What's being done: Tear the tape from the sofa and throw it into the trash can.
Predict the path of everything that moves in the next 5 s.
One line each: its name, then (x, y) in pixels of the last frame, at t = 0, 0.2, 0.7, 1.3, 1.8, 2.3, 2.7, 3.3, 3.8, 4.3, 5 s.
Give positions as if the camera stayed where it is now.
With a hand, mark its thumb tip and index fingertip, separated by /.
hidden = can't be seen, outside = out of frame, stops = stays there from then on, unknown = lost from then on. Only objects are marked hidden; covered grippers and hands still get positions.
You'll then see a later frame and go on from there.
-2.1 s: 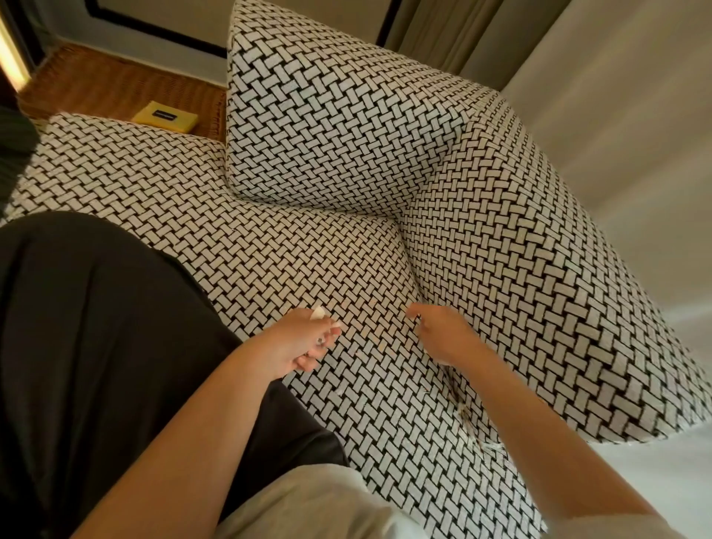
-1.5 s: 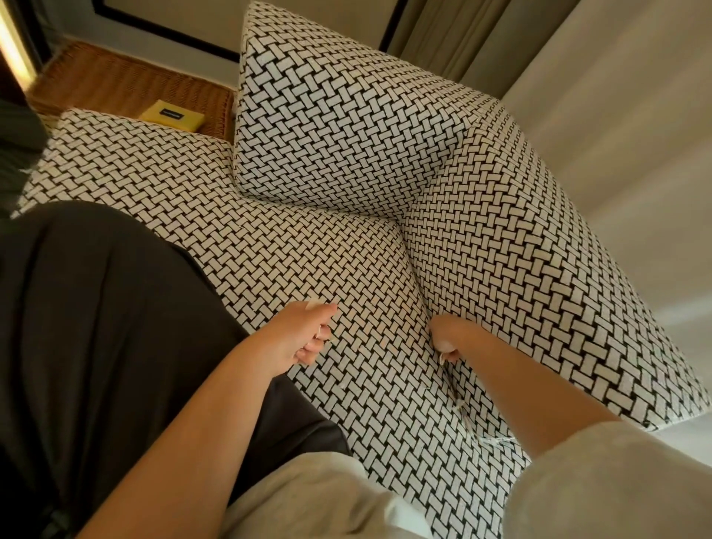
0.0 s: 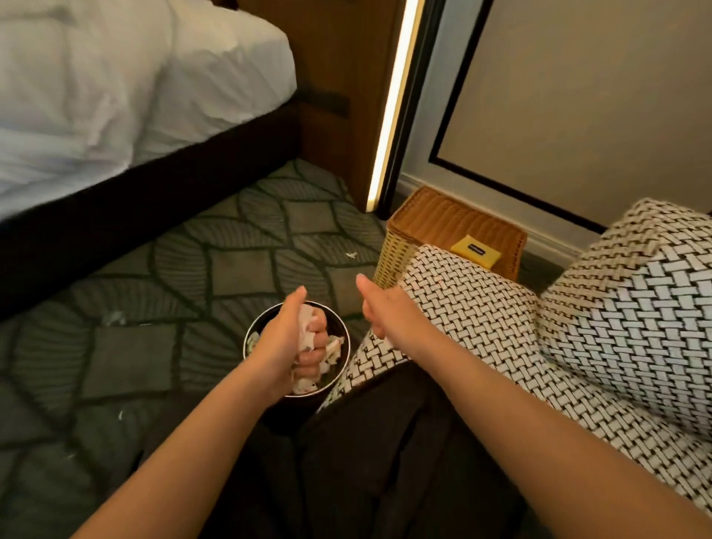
crumpled wad of white tape: (306, 331) (274, 325) (281, 313) hidden hidden hidden hidden hidden hidden hidden hidden
left hand: (310, 288)/(314, 328) (273, 306)/(278, 321) (278, 308)/(283, 315) (299, 322)/(301, 331) (342, 321)/(357, 331) (608, 449)/(617, 471) outside outside outside outside outside
right hand: (354, 274)/(374, 317) (325, 294)/(333, 316) (302, 308)/(302, 328) (317, 306)/(314, 322) (354, 297)/(344, 314) (607, 411)/(578, 426) outside outside outside outside outside

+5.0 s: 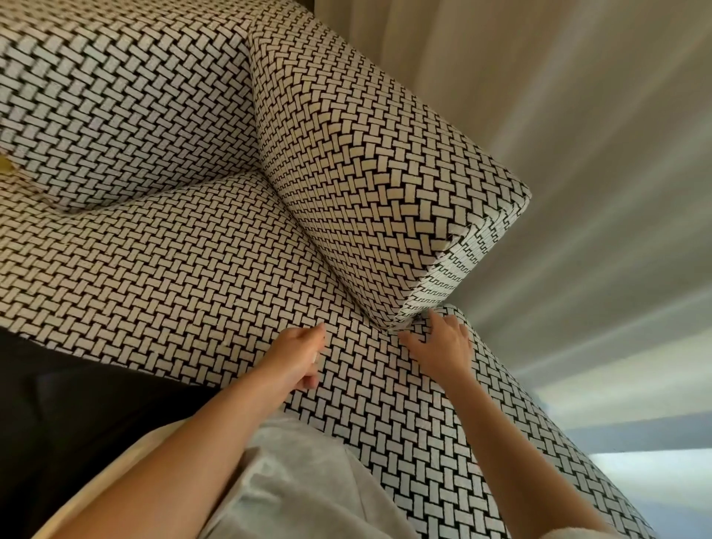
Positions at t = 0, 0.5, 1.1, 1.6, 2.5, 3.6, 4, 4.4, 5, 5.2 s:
small strip of whitish tape: hidden hidden (402, 329) (402, 340) (295, 386) (285, 377) (248, 364) (61, 322) outside outside
left hand: (323, 324)/(325, 351) (338, 328)/(334, 352) (334, 326)/(328, 350) (328, 327)/(326, 354) (313, 314)/(323, 335) (306, 302)/(301, 330) (261, 286)/(255, 315) (42, 247)/(20, 261) outside outside
right hand: (402, 331)/(424, 318) (401, 333)/(411, 328) (409, 320)/(411, 330) (423, 325)/(419, 345) (353, 333)/(341, 329) (404, 324)/(403, 329) (365, 329)/(357, 346) (96, 262)/(76, 288) outside outside

